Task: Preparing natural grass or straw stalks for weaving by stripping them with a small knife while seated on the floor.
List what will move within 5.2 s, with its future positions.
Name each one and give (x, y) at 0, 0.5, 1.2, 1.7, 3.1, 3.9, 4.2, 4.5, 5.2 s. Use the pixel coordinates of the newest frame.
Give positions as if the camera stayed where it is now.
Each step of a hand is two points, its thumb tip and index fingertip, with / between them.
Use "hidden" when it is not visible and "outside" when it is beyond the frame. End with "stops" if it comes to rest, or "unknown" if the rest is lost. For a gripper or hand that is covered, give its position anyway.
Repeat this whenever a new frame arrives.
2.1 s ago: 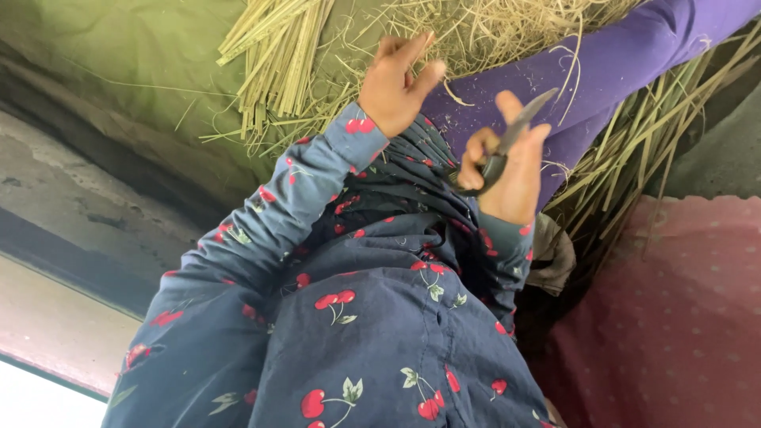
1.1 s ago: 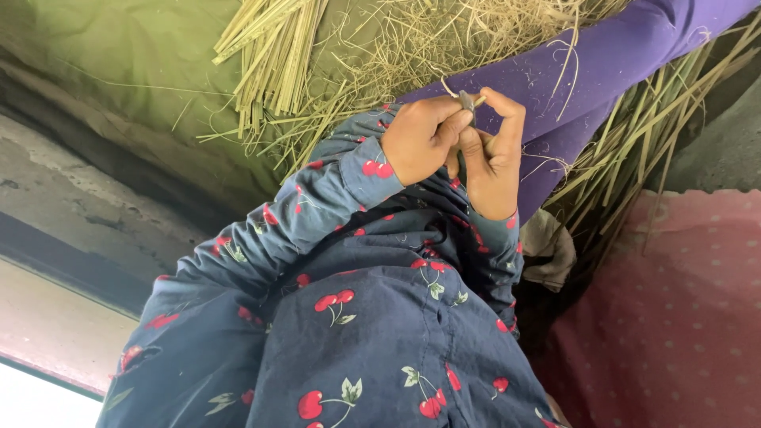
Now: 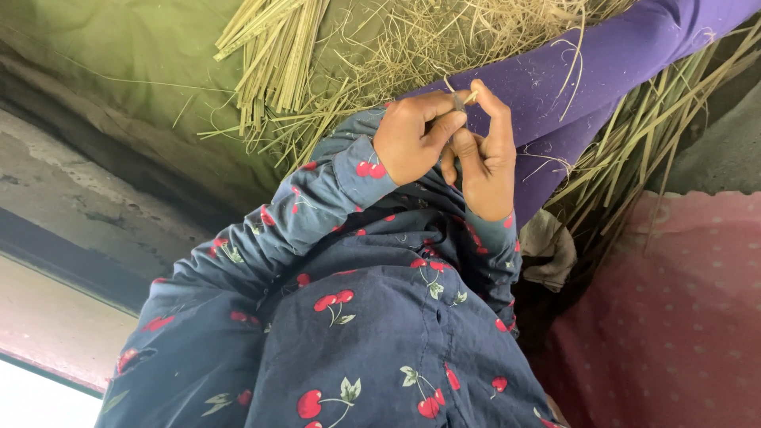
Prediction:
small knife with dark handle: (460, 112) (468, 112) (466, 115) hidden (447, 120) (458, 122) (465, 121) (496, 128) (573, 146)
single straw stalk: (468, 99) (474, 110) (451, 94) hidden hidden hidden hidden hidden hidden
small bunch of cut stalks: hidden hidden hidden hidden (283, 34) (279, 22) (272, 17) (384, 17) (474, 150)
left hand: (455, 122)/(470, 116) (466, 115)/(458, 139) (433, 108)/(448, 104) (340, 105)/(341, 99) (301, 44)/(260, 15) (281, 26)/outside (264, 9)/(254, 13) (363, 55)/(368, 60) (476, 121)/(514, 112)
right hand: (464, 129)/(479, 83) (469, 134)/(481, 96) (464, 125)/(482, 83) (484, 105)/(512, 56) (441, 131)/(442, 97) (451, 137)/(448, 105) (459, 138)/(456, 104) (565, 149)/(569, 111) (567, 164)/(575, 123)

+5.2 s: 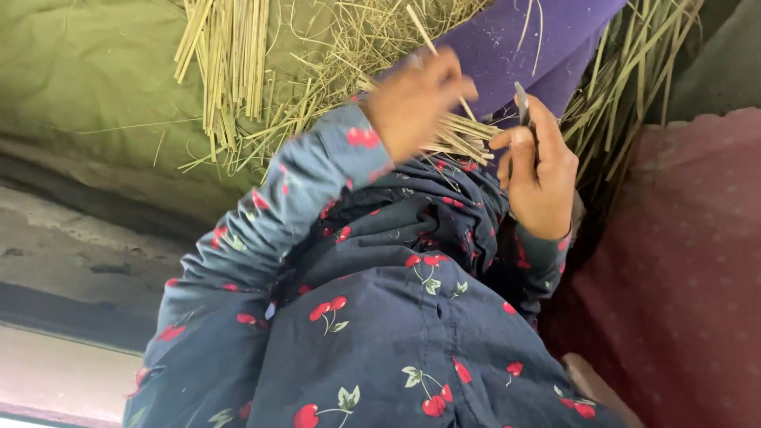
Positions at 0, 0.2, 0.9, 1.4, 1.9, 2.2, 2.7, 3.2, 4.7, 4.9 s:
small knife with dark handle: (524, 119) (525, 114) (504, 115) (434, 80) (404, 90) (418, 66) (536, 35) (422, 73) (461, 60) (491, 51)
single straw stalk: (440, 62) (451, 70) (443, 15) (449, 25) (452, 26) (447, 30) (394, 17) (452, 19) (421, 56) (438, 35)
left hand: (430, 108)/(465, 92) (435, 48)/(437, 47) (376, 57)/(399, 35) (391, 95)/(404, 90) (398, 91)/(397, 94) (389, 101)/(393, 102) (340, 82)/(339, 80) (396, 82)/(395, 83) (366, 78)/(374, 69) (357, 94)/(367, 88)
right hand: (523, 139)/(523, 95) (520, 122)/(521, 91) (500, 110)/(517, 100) (437, 64)/(424, 42) (408, 81)/(401, 75) (423, 62)/(416, 51) (550, 3)/outside (424, 62)/(418, 53) (458, 23)/outside (504, 3)/outside

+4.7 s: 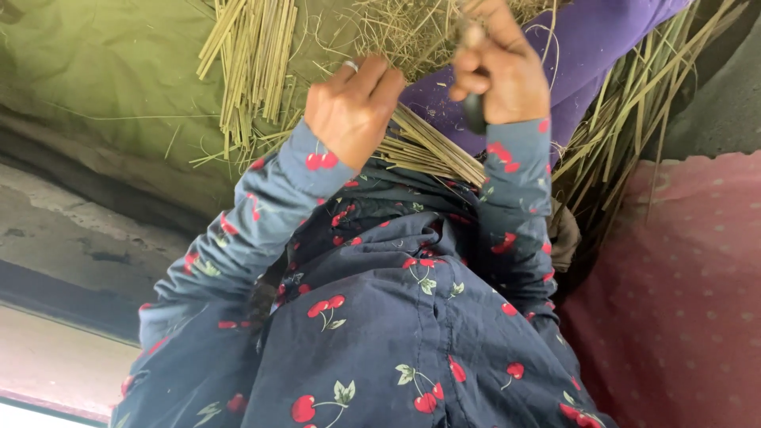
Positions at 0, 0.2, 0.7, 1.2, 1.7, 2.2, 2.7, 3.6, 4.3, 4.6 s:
small knife with dark handle: (472, 71) (502, 63) (417, 116) (478, 90) (460, 107) (487, 79) (440, 98) (530, 77) (564, 132) (580, 158)
single straw stalk: (434, 65) (452, 45) (462, 37) (453, 63) (449, 65) (446, 66) (455, 32) (476, 65) (625, 22) (663, 74)
left hand: (381, 85)/(389, 77) (372, 99)/(382, 93) (384, 97)/(393, 89) (391, 111)/(401, 106) (384, 94)/(384, 95) (380, 110)/(390, 110) (396, 91)/(392, 95) (388, 103)/(398, 111) (528, 102)/(526, 107) (542, 127)/(541, 123)
right hand: (470, 36)/(464, 10) (515, 19)/outside (421, 93)/(410, 88) (479, 58)/(479, 34) (456, 66)/(437, 41) (490, 42)/(483, 25) (436, 79)/(429, 38) (548, 36)/(547, 15) (577, 147)/(570, 137) (599, 143)/(573, 125)

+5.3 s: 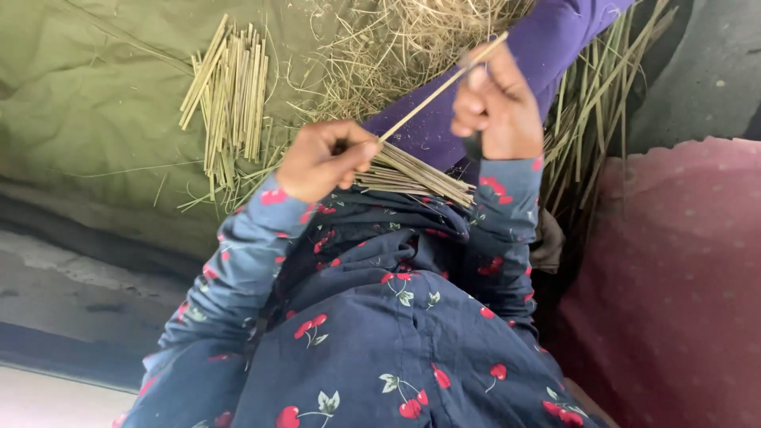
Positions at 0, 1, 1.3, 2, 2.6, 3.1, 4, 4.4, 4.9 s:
small knife with dark handle: (472, 101) (405, 132) (463, 111) (395, 134) (455, 115) (497, 104) (428, 140) (398, 141) (450, 121)
single straw stalk: (440, 89) (433, 94) (407, 115) (402, 94) (398, 113) (384, 125) (433, 86) (451, 85) (423, 125)
left hand: (374, 150)/(368, 160) (359, 152)/(359, 157) (336, 154)/(343, 158) (340, 146)/(339, 147) (335, 157)/(336, 159) (306, 132)/(310, 134) (395, 134)/(402, 129) (382, 137)/(391, 139) (353, 170)/(368, 171)
right hand: (479, 71)/(464, 62) (404, 124)/(401, 112) (465, 90)/(463, 84) (394, 113)/(386, 100) (463, 85)/(458, 74) (488, 83)/(498, 54) (440, 102)/(421, 85) (403, 134)/(388, 123) (453, 113)/(449, 98)

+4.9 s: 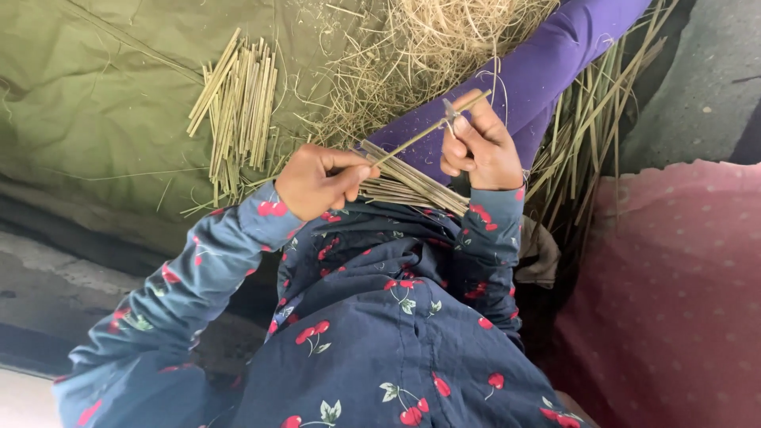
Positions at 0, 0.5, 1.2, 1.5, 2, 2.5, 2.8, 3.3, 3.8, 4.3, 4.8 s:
small knife with dark handle: (454, 128) (421, 136) (377, 169) (419, 129) (366, 166) (473, 139) (374, 159) (401, 157) (428, 155) (359, 164) (451, 160)
single straw stalk: (428, 131) (411, 134) (418, 131) (408, 130) (397, 127) (376, 137) (395, 133) (384, 131) (381, 148) (382, 135) (376, 135)
left hand: (356, 173)/(372, 174) (358, 169)/(372, 164) (367, 169)/(368, 180) (353, 164)/(368, 168) (347, 170)/(359, 183) (330, 188)/(347, 188) (347, 177)/(361, 178) (339, 179)/(354, 178) (335, 194)/(352, 197) (339, 185)/(356, 186) (333, 183)/(354, 187)
right hand: (458, 120)/(455, 105) (424, 133)/(420, 121) (385, 167)/(378, 155) (425, 129)/(421, 111) (375, 166)/(359, 151) (480, 105)/(479, 73) (382, 160)/(370, 146) (443, 118)/(435, 84) (419, 125)/(413, 109) (366, 166)/(361, 156) (446, 109)/(433, 92)

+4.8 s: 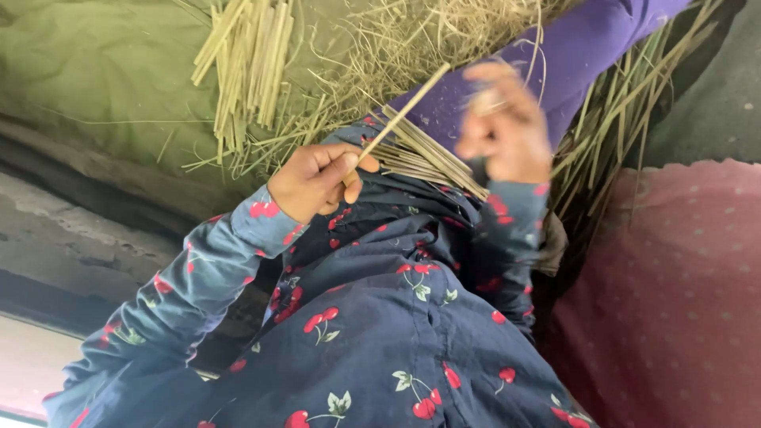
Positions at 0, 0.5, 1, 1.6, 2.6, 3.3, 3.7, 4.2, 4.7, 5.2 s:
small knife with dark handle: (480, 149) (420, 142) (394, 149) (511, 105) (452, 148) (479, 127) (459, 127) (498, 132) (487, 145) (523, 87)
single straw stalk: (402, 114) (417, 127) (410, 116) (413, 128) (405, 118) (417, 132) (432, 115) (464, 102) (433, 120) (415, 86)
left hand: (351, 162)/(372, 168) (365, 163)/(369, 182) (358, 162)/(367, 172) (358, 172)/(364, 179) (347, 166)/(350, 169) (358, 172)/(363, 174) (410, 129)/(422, 116) (435, 127)/(452, 107) (373, 80)/(387, 23) (399, 96)/(416, 68)
right hand: (483, 93)/(470, 73) (421, 134)/(409, 123) (397, 152)/(383, 137) (521, 75)/(524, 68) (445, 115)/(433, 84) (480, 101)/(474, 75) (447, 116)/(446, 86) (488, 115)/(498, 75) (506, 99)/(505, 89) (467, 95)/(538, 29)

